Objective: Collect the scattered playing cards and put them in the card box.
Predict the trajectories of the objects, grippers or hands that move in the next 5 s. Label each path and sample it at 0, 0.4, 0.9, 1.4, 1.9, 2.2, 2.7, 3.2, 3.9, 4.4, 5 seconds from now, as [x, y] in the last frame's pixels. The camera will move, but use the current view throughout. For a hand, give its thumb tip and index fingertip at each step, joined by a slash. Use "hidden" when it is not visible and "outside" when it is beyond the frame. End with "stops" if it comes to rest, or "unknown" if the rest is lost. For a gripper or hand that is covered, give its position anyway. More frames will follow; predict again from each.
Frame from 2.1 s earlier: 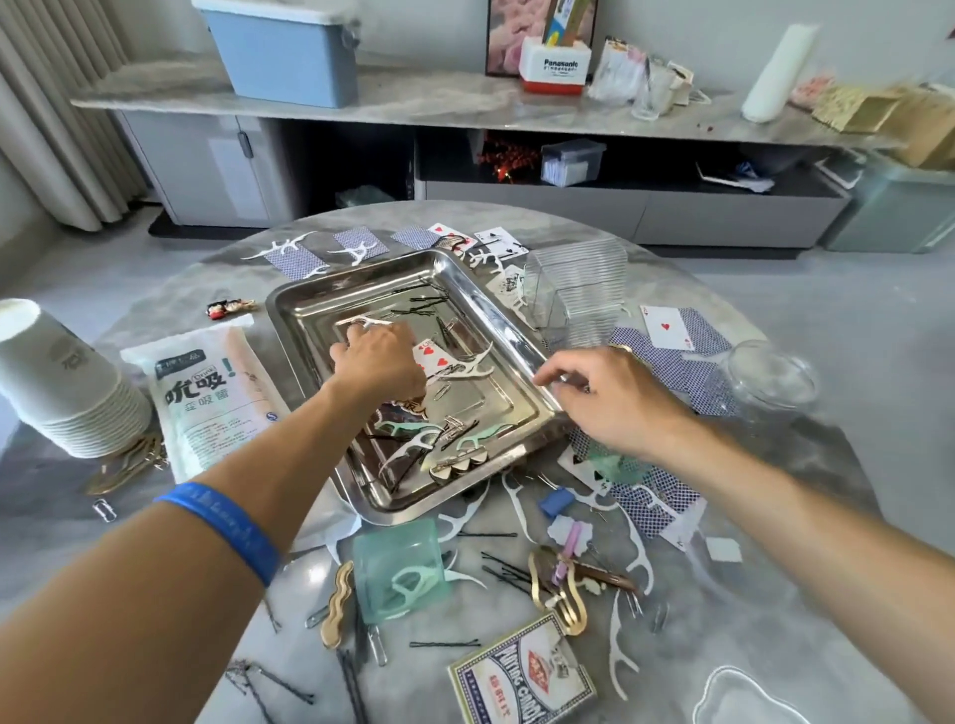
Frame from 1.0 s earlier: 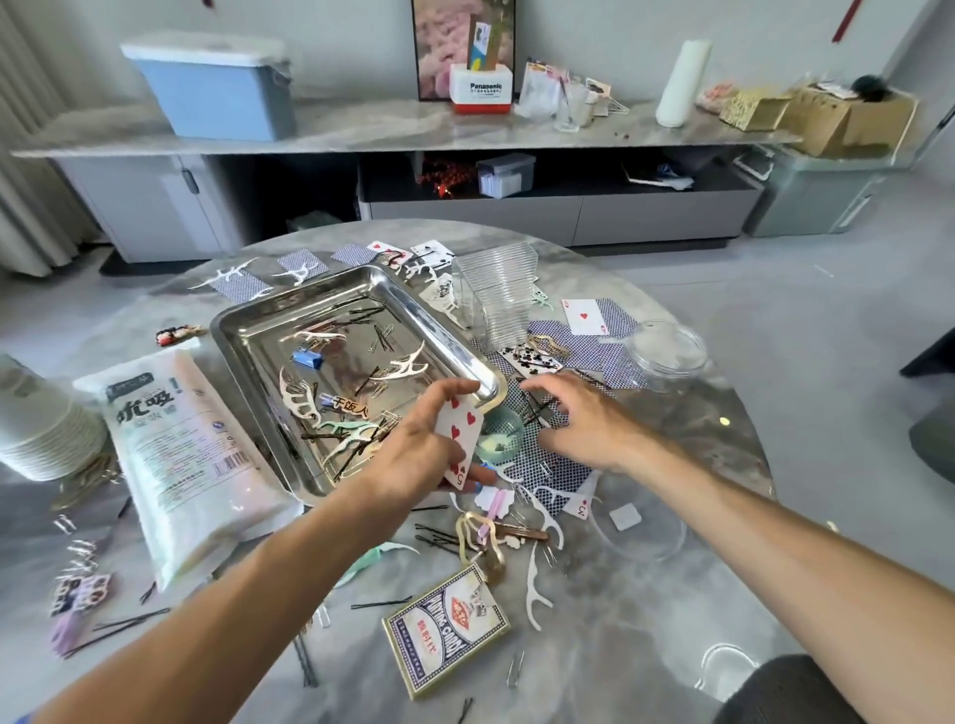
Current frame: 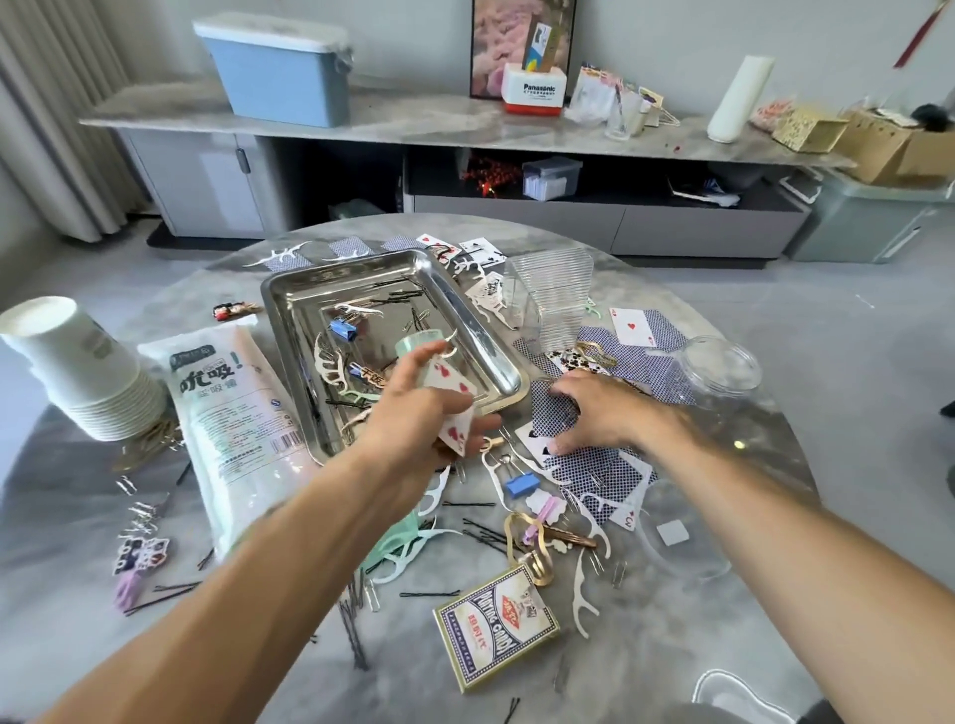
stack of playing cards: [451, 406] [468, 438] [474, 440] [471, 423] [453, 412] [462, 426] [466, 425] [475, 429] [510, 408] [513, 439] [488, 433]
jack playing card: [555, 413] [547, 434] [548, 428] [504, 421] [454, 412] [462, 426] [466, 425] [533, 510] [565, 426] [518, 440] [489, 434]
spades playing card: [534, 442] [534, 442] [534, 442] [534, 442] [534, 442] [543, 457] [531, 411] [476, 436] hidden hidden hidden
three of diamonds card: hidden hidden hidden hidden hidden hidden [613, 485] [613, 485] [613, 485] [608, 464] [598, 408]
left hand: [460, 409]/[457, 346] [479, 395]/[475, 374] [470, 400]/[464, 377] [482, 394]/[508, 404] [458, 415]/[475, 407] [464, 426]/[476, 416] [471, 423]/[483, 417] [486, 421]/[508, 418] [552, 440]/[523, 424] [528, 450]/[558, 460] [510, 414]/[525, 434]
right hand: [552, 454]/[552, 390] [542, 473]/[551, 416] [535, 426]/[541, 403] [462, 456]/[468, 448] [544, 499]/[537, 433] [544, 497]/[552, 442] [545, 406]/[543, 388] [532, 432]/[537, 419] [557, 406]/[548, 391] [576, 500]/[629, 451] [592, 388]/[612, 393]

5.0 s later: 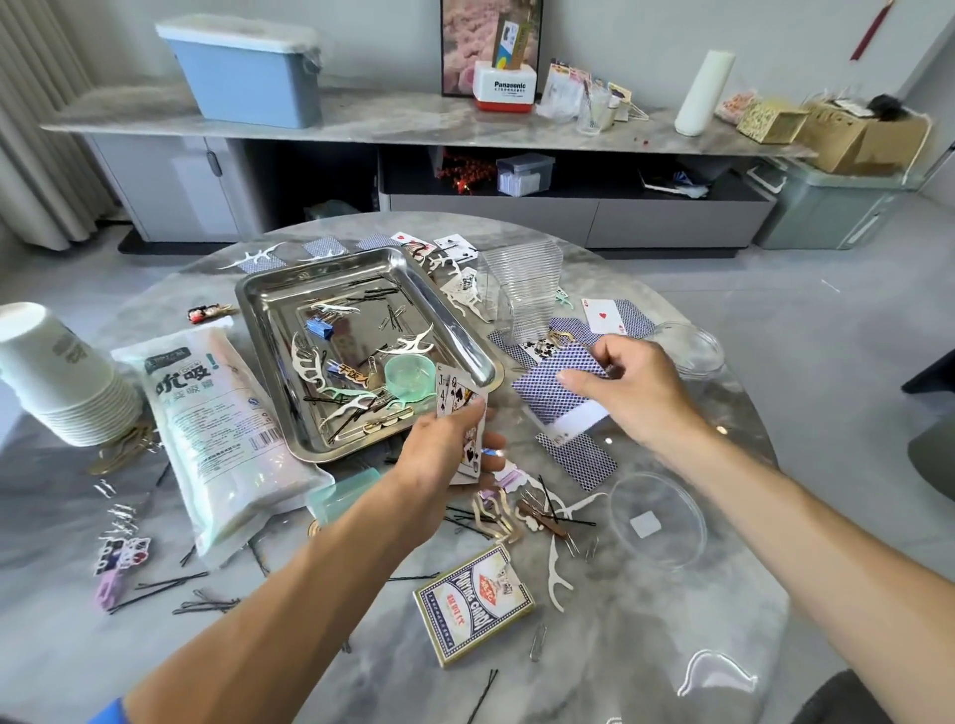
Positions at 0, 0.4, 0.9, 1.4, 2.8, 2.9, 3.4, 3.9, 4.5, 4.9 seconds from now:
stack of playing cards: [461, 421] [434, 427] [490, 434] [467, 426] [358, 360] [348, 358] [422, 378] [451, 403] stops
clear ribbed plastic container: [522, 285] [522, 285] [522, 285] [522, 285] [455, 256] [420, 283] [332, 317] stops
three of diamonds card: [563, 391] [467, 427] [499, 458] [468, 435] hidden hidden hidden hidden hidden hidden
two of hearts card: [582, 458] [582, 458] [582, 458] [569, 452] [358, 363] [348, 362] [422, 387] [451, 409] stops
two of clubs card: hidden hidden hidden [589, 401] [589, 401] [589, 401] [589, 401] [581, 398] [574, 403] [570, 391]
left hand: [481, 401]/[497, 420] [454, 422]/[469, 418] [499, 396]/[535, 415] [478, 408]/[510, 419] [374, 356]/[394, 338] [365, 354]/[384, 334] [440, 386]/[461, 370] [467, 414]/[484, 403] [469, 412]/[489, 402] [480, 409]/[492, 405]
right hand: [560, 373]/[579, 377] [494, 457]/[487, 454] [509, 394]/[511, 386] [550, 478]/[587, 445] [479, 270]/[478, 289] [442, 295]/[441, 312] [582, 388]/[589, 383] [561, 430]/[595, 389] [558, 437]/[576, 382] [570, 400]/[586, 397]

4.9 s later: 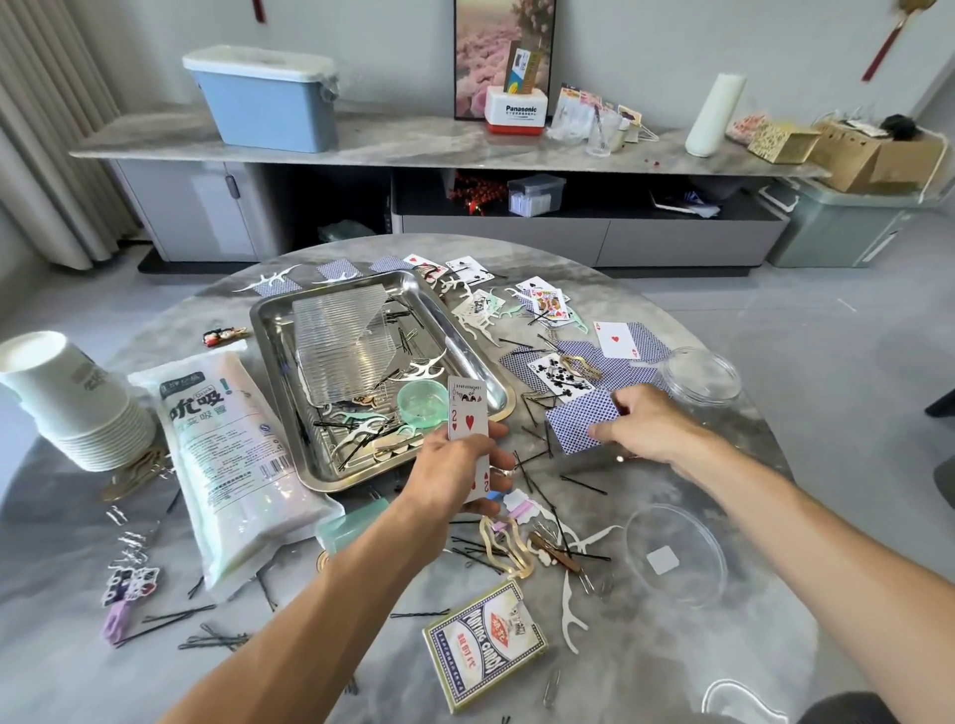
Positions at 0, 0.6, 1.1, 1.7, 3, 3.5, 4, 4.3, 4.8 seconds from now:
stack of playing cards: [469, 433] [453, 413] [452, 416] [466, 406] [456, 415] [457, 407] [451, 403] [446, 400] [462, 437]
steel tray: [379, 376] [379, 376] [379, 376] [379, 376] [379, 376] [379, 376] [362, 378] [348, 382] [348, 382]
bag of straws: [230, 463] [230, 463] [230, 463] [230, 463] [230, 463] [230, 463] [189, 471] [168, 462] [168, 462]
two of clubs card: [583, 419] [464, 424] [460, 424] hidden hidden hidden hidden hidden hidden
nine of clubs card: [561, 376] [558, 373] [569, 396] [508, 404] [469, 436] [461, 427] [463, 437] [464, 445] [466, 456]
ace of hearts card: [616, 340] [616, 340] [616, 340] [616, 340] [567, 384] [576, 406] [548, 452] [546, 458] [570, 442]
small bunch of blue-backed cards: [627, 373] [627, 373] [627, 373] [627, 373] [600, 410] [575, 417] [571, 437] [578, 471] [576, 475]
left hand: [493, 440]/[505, 435] [458, 398]/[487, 401] [466, 401]/[486, 408] [509, 393]/[511, 410] [469, 411]/[498, 409] [472, 398]/[479, 404] [424, 440]/[414, 464] [451, 427]/[471, 438] [483, 430]/[501, 442]
right hand: [584, 429]/[601, 426] [561, 389]/[581, 390] [565, 412]/[581, 406] [503, 390]/[511, 397] [545, 384]/[579, 375] [583, 360]/[610, 341] [561, 448]/[561, 430] [540, 482]/[574, 465] [541, 420]/[569, 415]

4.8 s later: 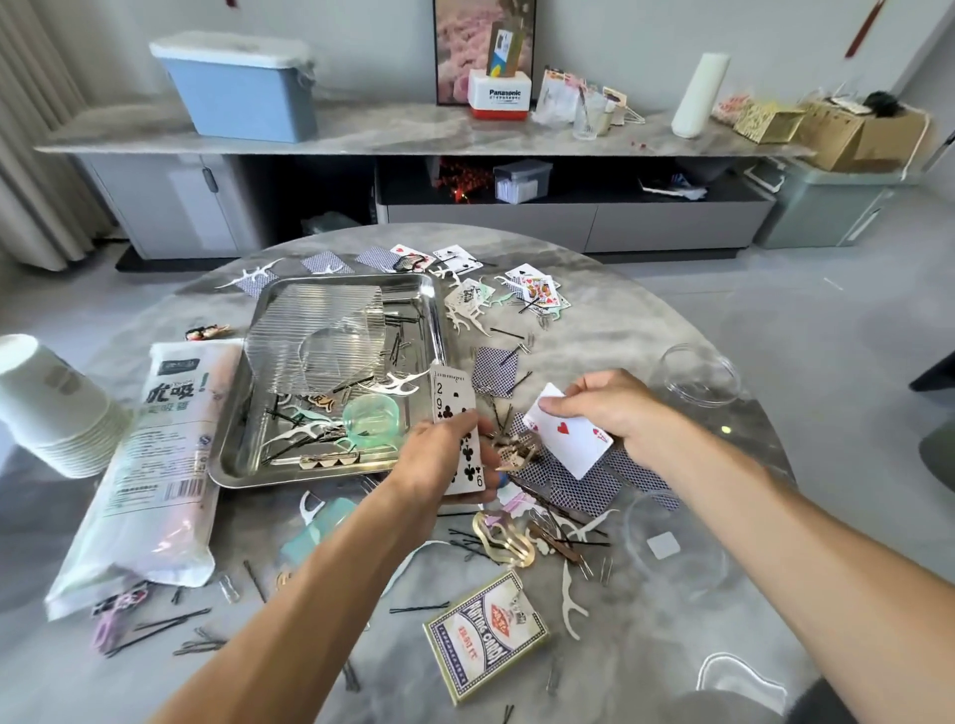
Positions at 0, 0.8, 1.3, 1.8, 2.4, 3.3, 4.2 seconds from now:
stack of playing cards: [457, 428] [427, 407] [433, 411] [459, 418] [468, 440] [466, 441] [457, 414]
ace of hearts card: [566, 430] [438, 419] [445, 424] hidden hidden hidden hidden
six of spades card: [495, 370] [492, 369] [503, 389] [492, 437] [482, 463] [478, 465] hidden
small bunch of blue-backed cards: [579, 481] [579, 481] [579, 481] [572, 469] [563, 456] [557, 375] [471, 421]
left hand: [478, 421]/[496, 432] [439, 415]/[462, 398] [445, 418]/[470, 399] [489, 411]/[511, 430] [481, 439]/[504, 430] [483, 425]/[511, 434] [487, 440]/[511, 378]
right hand: [536, 409]/[564, 403] [483, 400]/[492, 338] [491, 395]/[522, 379] [495, 459]/[507, 442] [574, 510]/[579, 423] [575, 377]/[581, 381] [492, 424]/[499, 406]

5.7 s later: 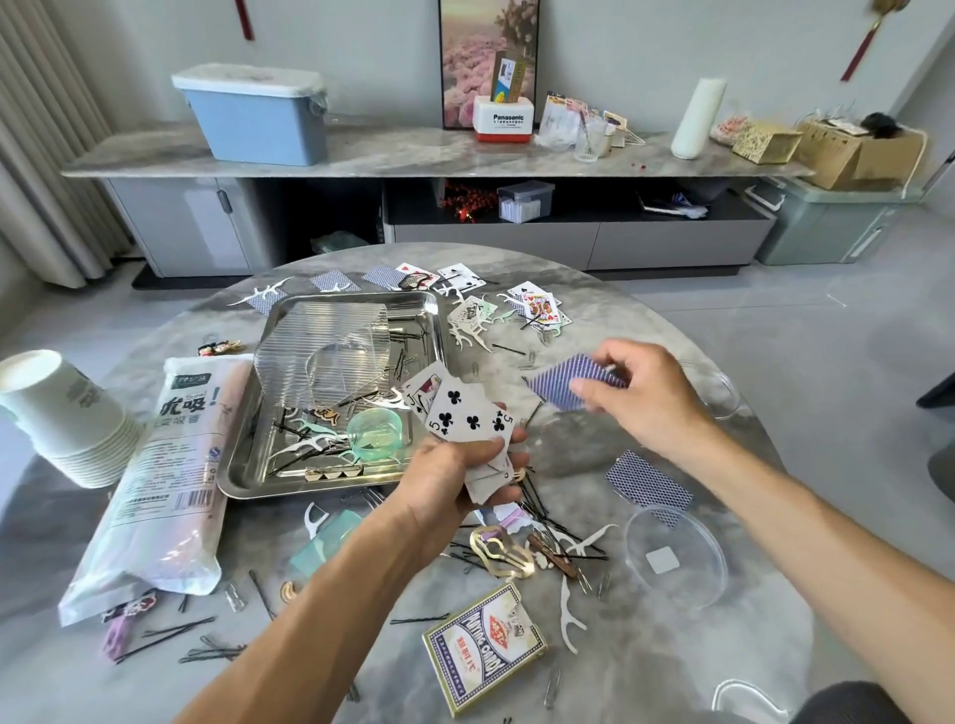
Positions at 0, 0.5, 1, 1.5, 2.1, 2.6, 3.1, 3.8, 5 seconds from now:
stack of playing cards: [466, 430] [456, 445] [469, 452] [467, 456] [467, 458] [436, 447] [467, 568] [610, 600] [642, 591]
playing card box: [483, 646] [483, 646] [483, 646] [483, 646] [483, 646] [483, 646] [483, 646] [483, 646] [520, 632]
nine of diamonds card: [573, 382] [467, 473] [477, 477] [475, 478] [472, 479] [412, 438] hidden hidden hidden
hearts face card: [648, 482] [636, 483] [631, 484] [631, 483] [634, 467] [450, 475] [447, 691] hidden [677, 681]
left hand: [497, 445]/[506, 418] [487, 438]/[511, 444] [489, 463]/[512, 457] [488, 466]/[510, 459] [486, 465]/[510, 466] [470, 471]/[497, 463] [466, 672]/[551, 675] [480, 587]/[496, 584] [551, 693]/[546, 608]
right hand: [569, 385]/[583, 388] [534, 453]/[531, 448] [614, 508]/[626, 459] [611, 508]/[626, 450] [596, 444]/[610, 442] [475, 427]/[471, 383] [509, 606]/[469, 463] [603, 594]/[603, 534] [670, 572]/[657, 530]

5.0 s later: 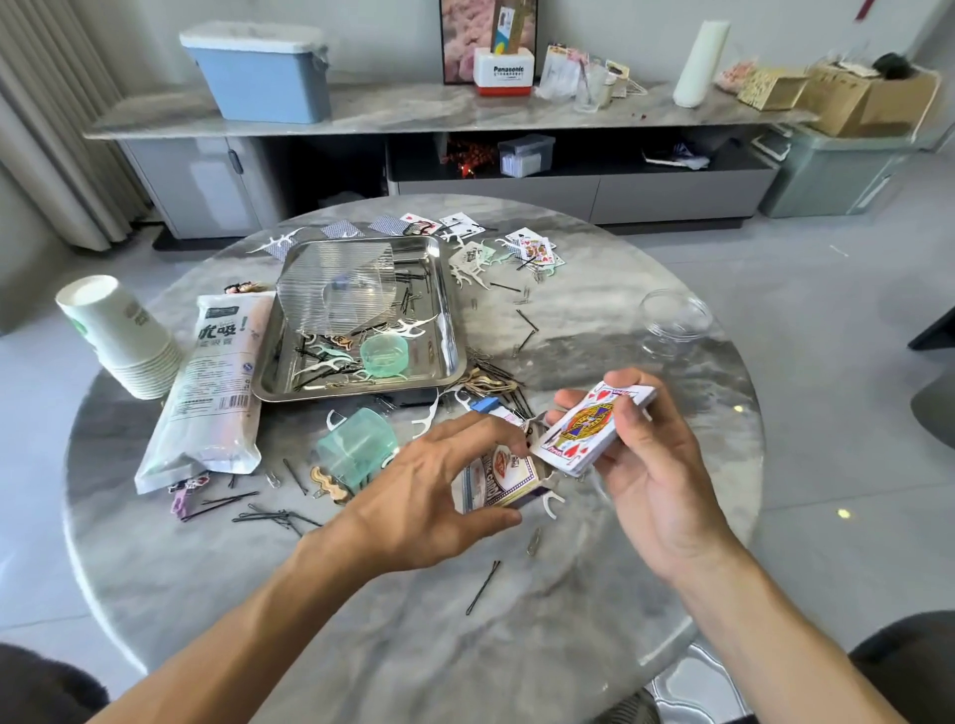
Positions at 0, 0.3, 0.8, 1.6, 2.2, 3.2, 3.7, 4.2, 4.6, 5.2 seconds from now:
stack of playing cards: [592, 425] [587, 416] [518, 450] hidden hidden hidden hidden hidden hidden hidden
playing card box: [503, 478] [513, 475] [481, 488] hidden hidden hidden hidden hidden hidden hidden
steel tray: [363, 316] [363, 316] [363, 316] [363, 316] [381, 325] [419, 376] [394, 355] stops
clear ribbed plastic container: [337, 285] [337, 285] [337, 285] [331, 283] [456, 272] hidden hidden hidden hidden hidden
blue-backed playing card: hidden hidden hidden [262, 232] [262, 232] [262, 232] [292, 246] [330, 270] [334, 286] [329, 281]
blue-backed playing card: hidden hidden hidden [321, 220] [321, 220] [321, 220] [330, 226] [357, 241] [358, 243] [370, 241]
left hand: [525, 511]/[521, 450] [535, 512]/[533, 446] [488, 527]/[493, 447] [306, 327]/[294, 262] [296, 344]/[318, 313] [283, 282]/[298, 282] [307, 251]/[293, 239] [350, 267]/[326, 258] [340, 276]/[326, 264] [350, 278]/[327, 264]
right hand: [612, 405]/[607, 383] [589, 417]/[598, 376] [497, 457]/[491, 430] [378, 275]/[325, 219] [501, 252]/[487, 225] [424, 242]/[421, 242] [338, 237]/[337, 224] [368, 256]/[382, 258] [362, 266]/[380, 251] [375, 255]/[384, 248]

